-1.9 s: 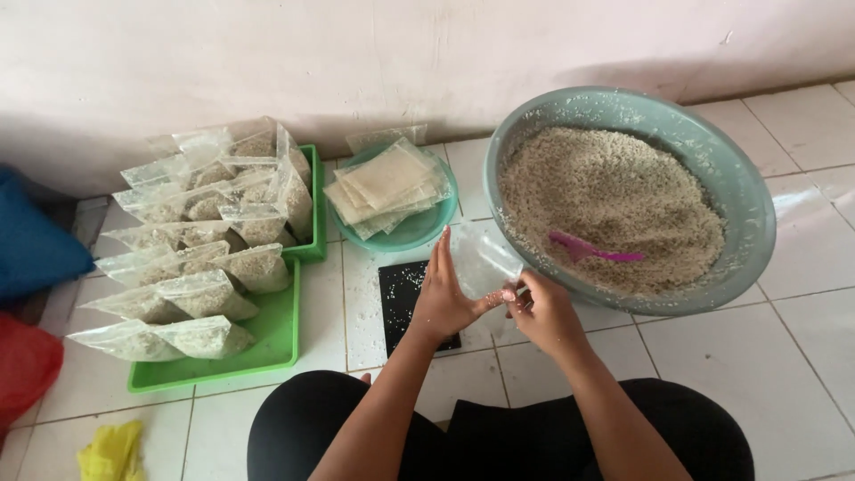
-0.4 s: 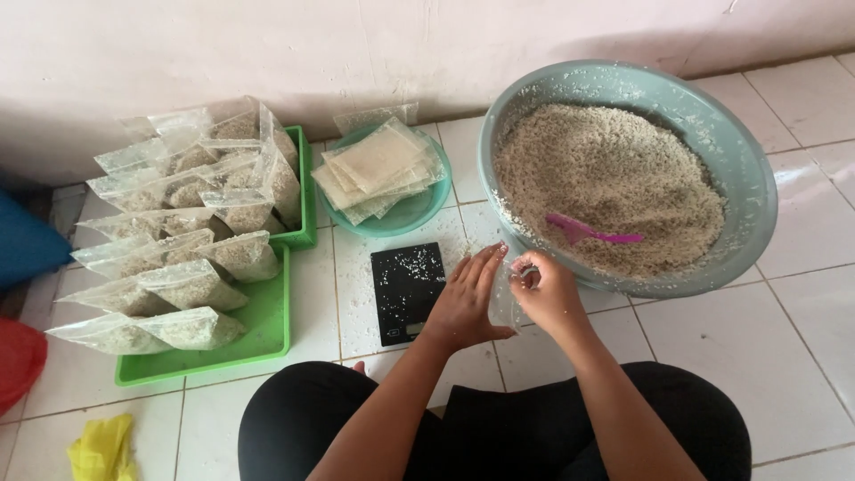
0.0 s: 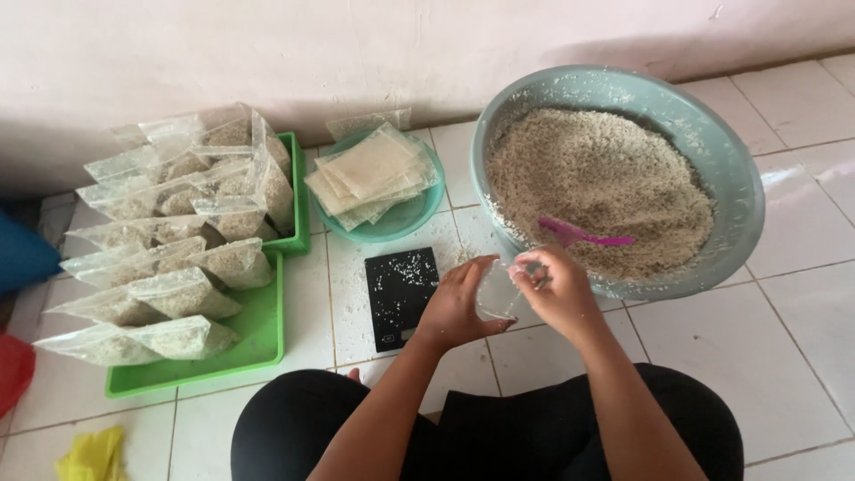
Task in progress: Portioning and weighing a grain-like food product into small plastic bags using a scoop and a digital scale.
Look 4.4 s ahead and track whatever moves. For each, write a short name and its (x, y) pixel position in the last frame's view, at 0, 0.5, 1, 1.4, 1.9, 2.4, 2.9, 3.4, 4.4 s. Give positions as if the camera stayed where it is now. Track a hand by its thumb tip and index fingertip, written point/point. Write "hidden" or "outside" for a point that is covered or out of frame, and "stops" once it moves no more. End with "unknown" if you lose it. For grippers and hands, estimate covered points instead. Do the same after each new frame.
small clear plastic bag: (498, 290) (489, 272) (494, 269) (499, 269) (497, 265) (498, 265) (497, 266) (497, 282) (481, 278)
pink plastic scoop: (578, 235) (569, 235) (579, 234) (622, 225) (578, 244) (573, 229) (588, 218) (550, 248) (482, 265)
left hand: (509, 327)/(496, 263) (511, 299)/(481, 244) (515, 299)/(483, 243) (519, 305)/(486, 246) (518, 300)/(482, 243) (519, 303)/(482, 243) (516, 303)/(479, 245) (518, 308)/(486, 253) (504, 301)/(471, 245)
right hand: (517, 274)/(515, 262) (586, 250)/(590, 259) (598, 248)/(601, 256) (632, 252)/(639, 249) (584, 240)/(586, 247) (601, 227)/(602, 231) (610, 226)/(614, 235) (580, 250)/(589, 260) (504, 264)/(511, 282)

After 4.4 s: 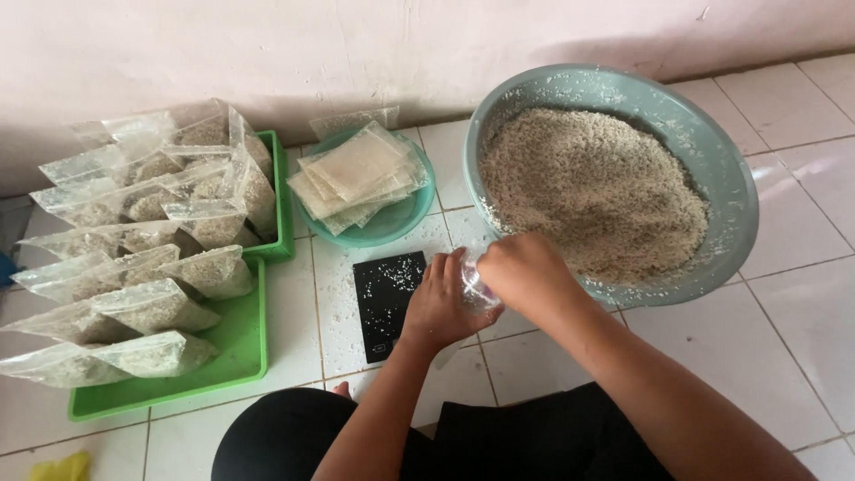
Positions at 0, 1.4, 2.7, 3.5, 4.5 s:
small clear plastic bag: (476, 286) (478, 278) (484, 269) (482, 255) (476, 248)
pink plastic scoop: (477, 273) (560, 234) (534, 231) (506, 226) (558, 221)
left hand: (500, 310)/(465, 251) (503, 304)/(463, 246) (506, 289)/(477, 232) (504, 280)/(464, 223) (502, 272)/(466, 217)
right hand: (500, 271)/(507, 290) (582, 232)/(581, 245) (569, 232)/(567, 238) (550, 232)/(553, 258) (580, 235)/(582, 239)

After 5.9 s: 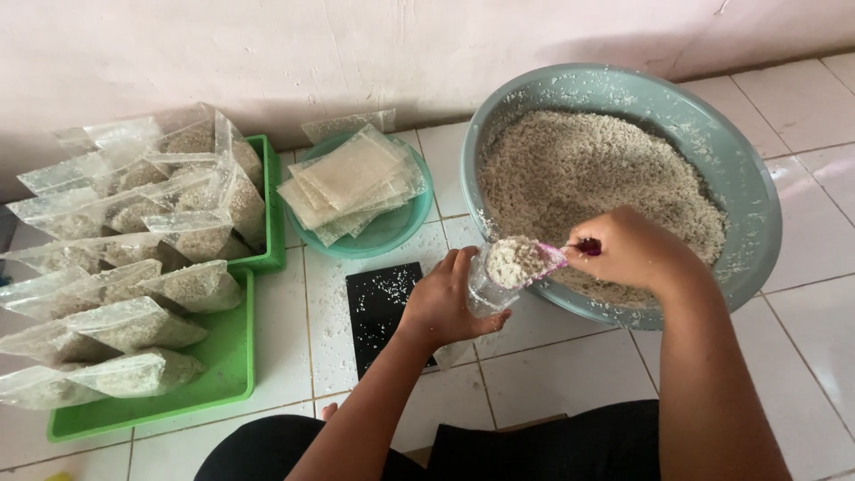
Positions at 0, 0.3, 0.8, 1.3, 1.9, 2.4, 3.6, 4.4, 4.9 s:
small clear plastic bag: (489, 290) (488, 288) (477, 270) (479, 271) (483, 278) (474, 269) (483, 280) (475, 268) (470, 264)
pink plastic scoop: (538, 259) (501, 269) (514, 233) (578, 220) (553, 244) (563, 230) (529, 254) (492, 247) (534, 214)
left hand: (508, 317)/(476, 248) (506, 315)/(471, 251) (499, 296)/(457, 238) (502, 295)/(463, 240) (507, 305)/(471, 244) (497, 297)/(460, 239) (502, 308)/(468, 246) (497, 292)/(454, 239) (494, 284)/(450, 237)
right hand: (571, 260)/(574, 271) (533, 277)/(546, 299) (554, 250)/(560, 264) (606, 247)/(604, 239) (570, 245)/(573, 261) (585, 235)/(591, 240) (568, 258)/(565, 263) (522, 274)/(526, 282) (584, 237)/(582, 252)

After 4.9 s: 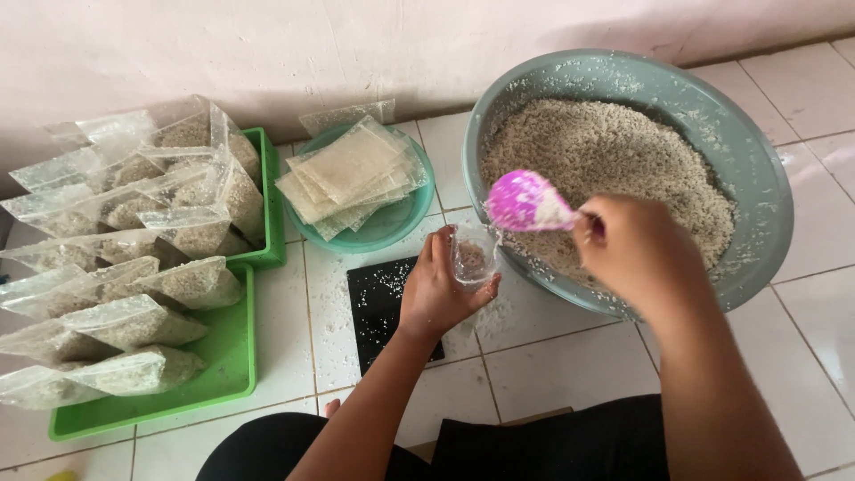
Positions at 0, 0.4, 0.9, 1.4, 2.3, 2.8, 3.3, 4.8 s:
pink plastic scoop: (538, 206) (557, 245) (570, 247) (570, 247) (570, 247) (567, 241) (568, 246) (508, 237)
left hand: (498, 279)/(452, 230) (511, 293)/(471, 242) (503, 284)/(464, 237) (495, 281)/(454, 230) (489, 286)/(456, 242) (491, 287)/(457, 243) (492, 288)/(459, 243) (494, 293)/(459, 252)
right hand: (591, 230)/(588, 245) (587, 260)/(587, 255) (518, 256)/(505, 248) (496, 271)/(492, 275) (581, 230)/(582, 209) (585, 250)/(596, 248) (573, 249)/(585, 243) (542, 274)/(547, 277)

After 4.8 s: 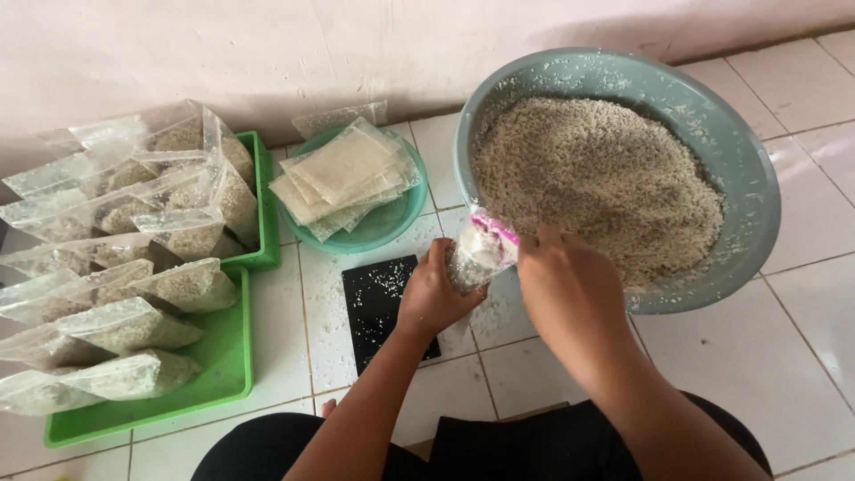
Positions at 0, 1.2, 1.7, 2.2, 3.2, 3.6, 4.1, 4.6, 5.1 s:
small clear plastic bag: (478, 257) (467, 241) (347, 281) (307, 322) (344, 301) (386, 297) stops
pink plastic scoop: (498, 232) (583, 285) stops
left hand: (488, 290)/(452, 250) (483, 281)/(446, 235) (358, 325)/(316, 258) (272, 324)/(264, 319) (299, 299)/(298, 282) (356, 294)/(352, 271) (338, 267)/(334, 280) (323, 287)/(317, 299) (279, 315)/(289, 292)
right hand: (533, 268)/(538, 271) (548, 196)/(542, 201) (359, 273)/(364, 274) (291, 304)/(302, 307) (340, 281)/(351, 282) (398, 268)/(399, 269) (383, 276)/(405, 269) (405, 286)/(421, 277) (530, 224)/(535, 209)

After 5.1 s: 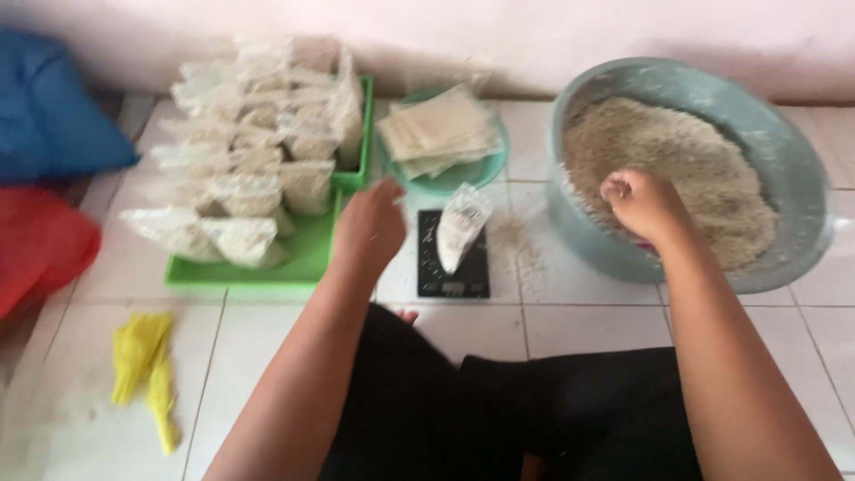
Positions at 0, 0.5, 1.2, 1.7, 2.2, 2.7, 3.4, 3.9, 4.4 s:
pink plastic scoop: (645, 244) (631, 234) (629, 225) (624, 209) (643, 184) (556, 174) (469, 188) (503, 177) (531, 161)
left hand: (394, 207)/(401, 194) (417, 207)/(401, 195) (432, 201)/(419, 205) (433, 205)/(417, 202) (448, 187)/(434, 190) (460, 194)/(444, 196) (451, 202)/(450, 204) (462, 186)/(446, 198) (437, 189)/(423, 203)
right hand: (608, 189)/(611, 181) (658, 244)/(658, 238) (668, 243)/(650, 250) (630, 218)/(628, 223) (664, 198)/(666, 202) (584, 187)/(582, 199) (490, 215)/(495, 224) (542, 193)/(544, 210) (561, 179)/(575, 212)

